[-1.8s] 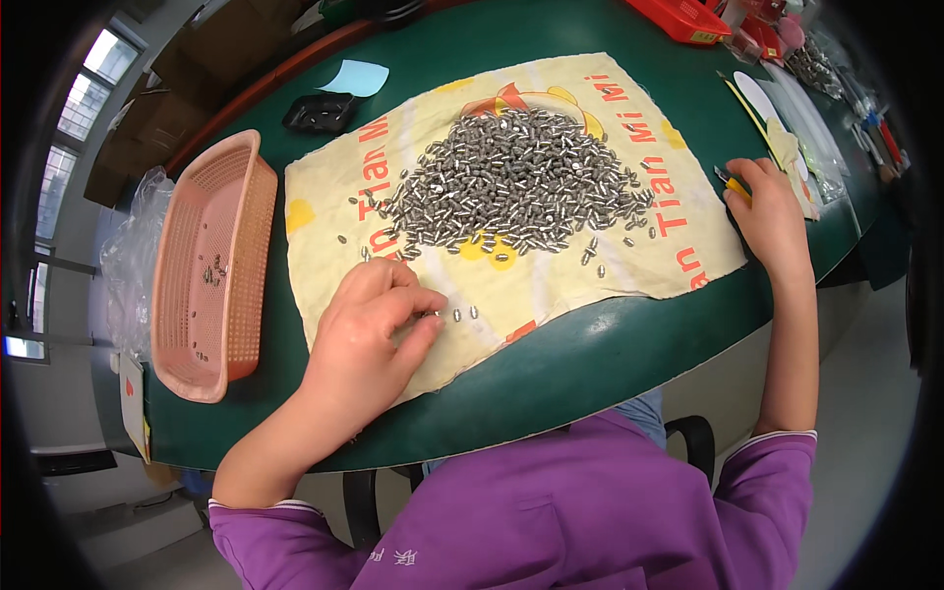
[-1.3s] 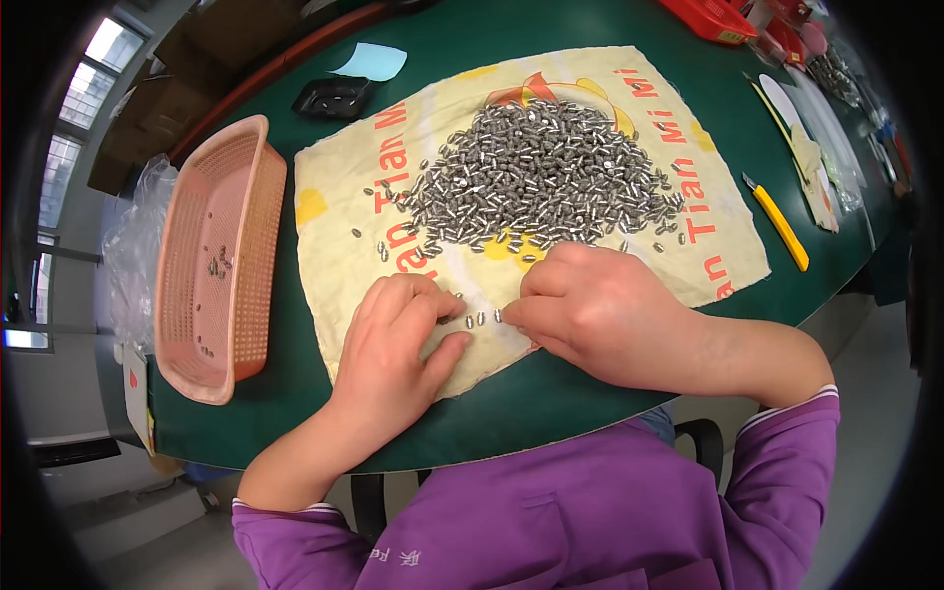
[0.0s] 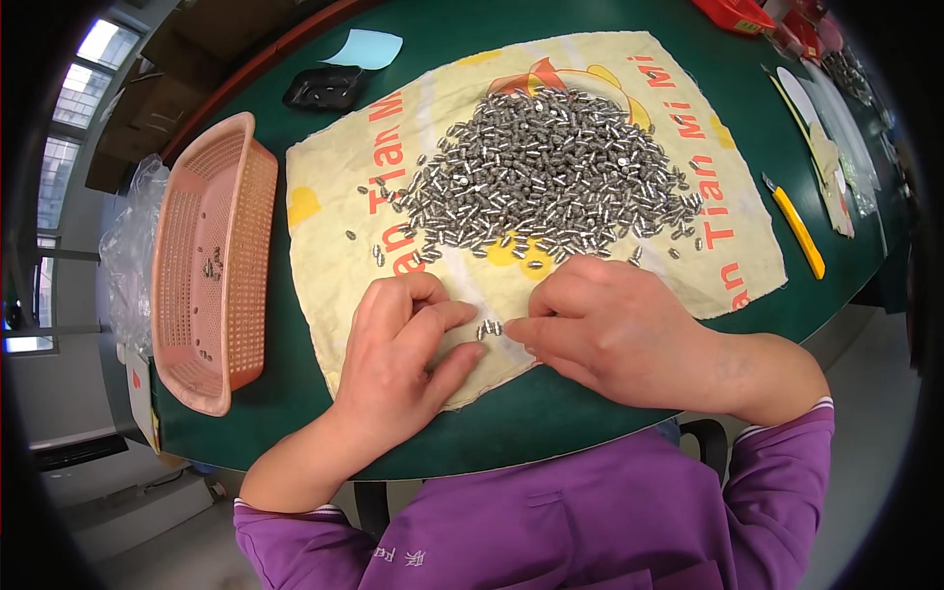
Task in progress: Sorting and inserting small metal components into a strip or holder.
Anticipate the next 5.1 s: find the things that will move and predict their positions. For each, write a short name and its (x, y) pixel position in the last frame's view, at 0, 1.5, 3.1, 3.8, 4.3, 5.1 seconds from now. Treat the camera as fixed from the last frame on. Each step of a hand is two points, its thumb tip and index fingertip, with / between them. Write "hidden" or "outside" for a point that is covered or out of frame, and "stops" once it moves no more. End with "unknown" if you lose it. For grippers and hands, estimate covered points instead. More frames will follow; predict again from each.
small group of metal beads: (490, 329) (484, 337) (451, 356) hidden hidden hidden
left hand: (465, 349)/(464, 319) (474, 345)/(467, 327) (446, 353)/(434, 337) (208, 293)/(196, 275) (437, 332)/(430, 292) (388, 235)/(370, 206)
right hand: (551, 355)/(533, 336) (508, 337)/(517, 328) (476, 373)/(487, 349) (520, 304)/(502, 276) (586, 206)/(577, 191) (588, 141)/(580, 124)

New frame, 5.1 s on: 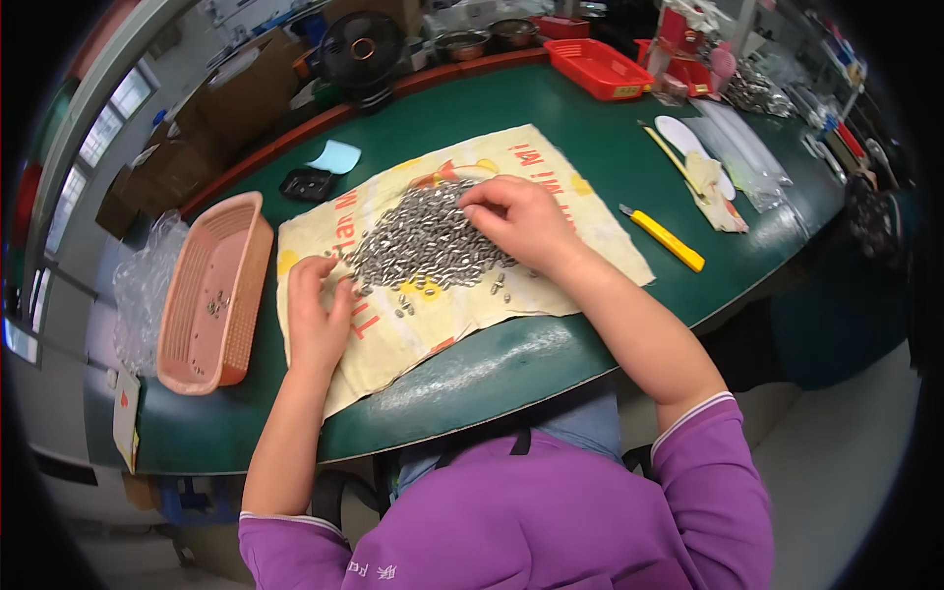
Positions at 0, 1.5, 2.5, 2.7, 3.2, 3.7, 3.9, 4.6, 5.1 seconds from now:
small group of metal beads: hidden hidden (378, 312) (378, 312) (386, 324) (385, 336) (387, 340) (391, 349) (390, 358)
left hand: (346, 286)/(334, 265) (360, 383)/(331, 318) (381, 335)/(373, 280) (383, 342)/(379, 292) (382, 345)/(377, 325) (374, 354)/(370, 334) (381, 355)/(375, 337) (371, 368)/(370, 354) (378, 375)/(368, 358)
right hand: (468, 212)/(464, 202) (457, 391)/(429, 374) (417, 319)/(401, 300) (421, 322)/(407, 304) (413, 331)/(402, 314) (409, 334)/(402, 325) (408, 338)/(404, 329) (409, 345)/(404, 339) (412, 350)/(411, 342)

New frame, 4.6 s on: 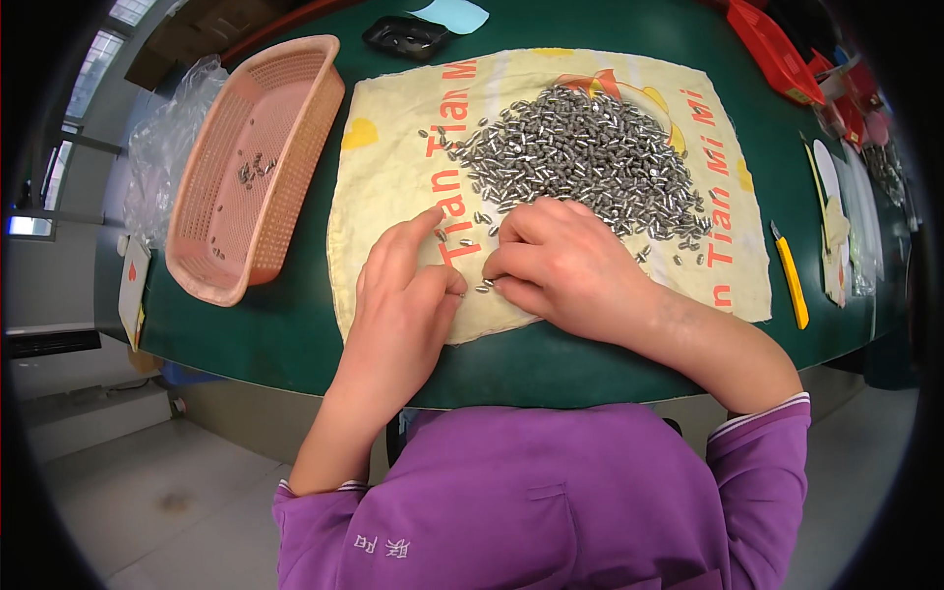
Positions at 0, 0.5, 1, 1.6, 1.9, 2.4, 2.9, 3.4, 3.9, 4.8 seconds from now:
small group of metal beads: (484, 286) (480, 296) (481, 301) (481, 301) (480, 301) (467, 301) (484, 300) stops
left hand: (448, 297)/(454, 285) (454, 308)/(450, 288) (462, 314)/(460, 293) (466, 316)/(454, 295) (449, 320)/(442, 303) (446, 321)/(439, 307) (466, 319)/(458, 304) (477, 324)/(469, 307) (462, 322)/(458, 298) (469, 313)/(467, 295)
right hand: (507, 286)/(504, 277) (509, 295)/(511, 285) (505, 303)/(499, 286) (521, 288)/(513, 289) (520, 294)/(511, 296) (515, 299)/(502, 299) (525, 281)/(515, 283) (542, 293)/(537, 289) (532, 318)/(524, 305) (506, 308)/(505, 298)

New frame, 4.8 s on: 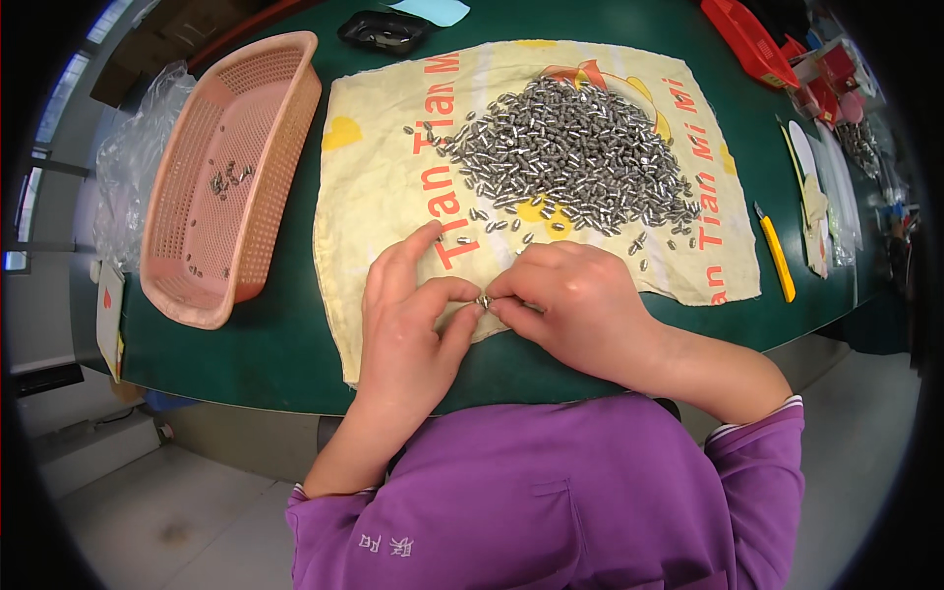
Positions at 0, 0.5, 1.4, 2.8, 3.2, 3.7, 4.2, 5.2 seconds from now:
yellow utility knife: (776, 255) (776, 255) (776, 255) (485, 292) (483, 286) (483, 295) (484, 293) (534, 220)
left hand: (466, 313)/(465, 295) (473, 319)/(471, 301) (459, 312)/(453, 293) (436, 307)/(428, 285) (435, 307)/(422, 280) (434, 301)/(407, 261) (432, 301)/(408, 259) (458, 322)/(459, 292)
right hand: (506, 305)/(505, 295) (505, 311)/(506, 300) (794, 224)/(799, 203) (511, 305)/(482, 276) (518, 295)/(483, 263) (511, 310)/(480, 278) (510, 308)/(481, 276) (554, 241)/(536, 203)

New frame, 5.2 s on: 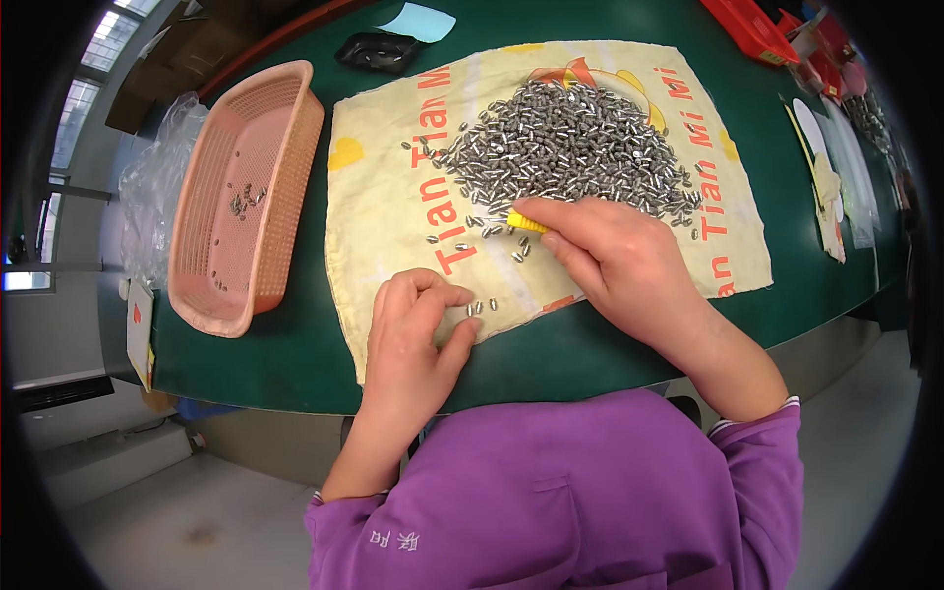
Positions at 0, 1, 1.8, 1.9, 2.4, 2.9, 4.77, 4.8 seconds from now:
yellow utility knife: (525, 223) (500, 281) (516, 225) (523, 223) (511, 240) (502, 266) (491, 282) (491, 282)
left hand: (465, 324)/(463, 295) (441, 305)/(421, 268) (452, 308)/(422, 262) (451, 312)/(435, 285) (469, 323)/(469, 297) (419, 294)/(425, 273) (429, 290)/(426, 266) (430, 289)/(427, 265)
right hand: (547, 241)/(526, 206) (530, 291)/(494, 259) (542, 258)/(512, 222) (548, 245)/(525, 206) (536, 259)/(515, 225) (529, 282)/(500, 248) (526, 303)/(487, 261) (525, 302)/(487, 261)

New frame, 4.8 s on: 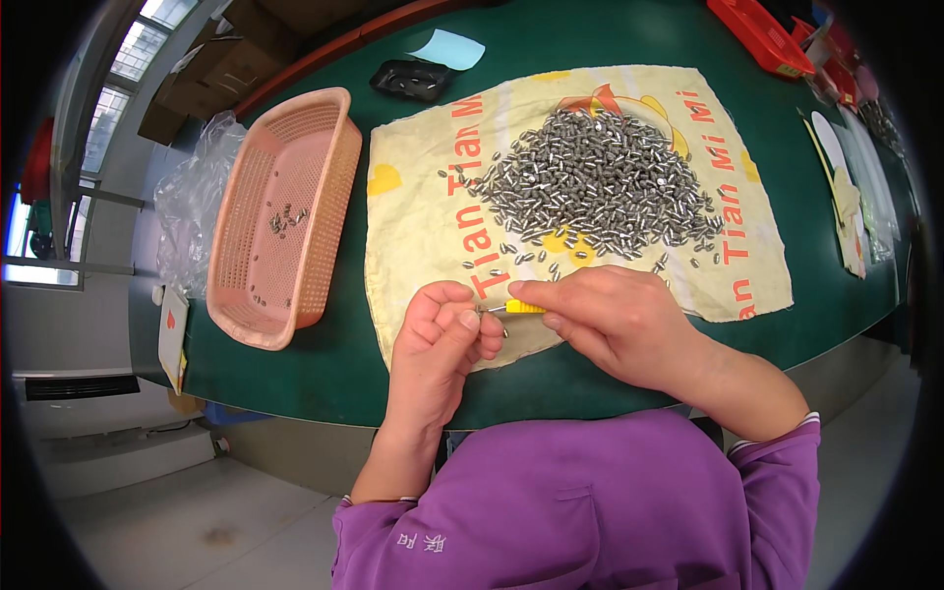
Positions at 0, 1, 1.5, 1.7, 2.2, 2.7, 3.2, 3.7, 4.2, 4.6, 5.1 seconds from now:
yellow utility knife: (522, 307) (830, 233) (815, 275) stops
left hand: (465, 312)/(462, 289) (479, 337)/(485, 313) (486, 340)/(474, 275) (490, 335)/(477, 270) (495, 348)/(488, 280) (486, 346)/(480, 275) (484, 349)/(475, 276) (479, 350)/(468, 271) (469, 340)/(473, 270) (488, 341)/(493, 286) (493, 351)/(488, 283)
right hand: (555, 325)/(519, 287) (834, 243)/(835, 216) (717, 253)/(712, 227) (554, 336)/(548, 323) (526, 338)/(522, 325) (526, 341)/(526, 325) (525, 336)/(531, 327) (520, 337)/(528, 330) (518, 337)/(527, 329) (522, 333)/(529, 326) (521, 341)/(531, 334)

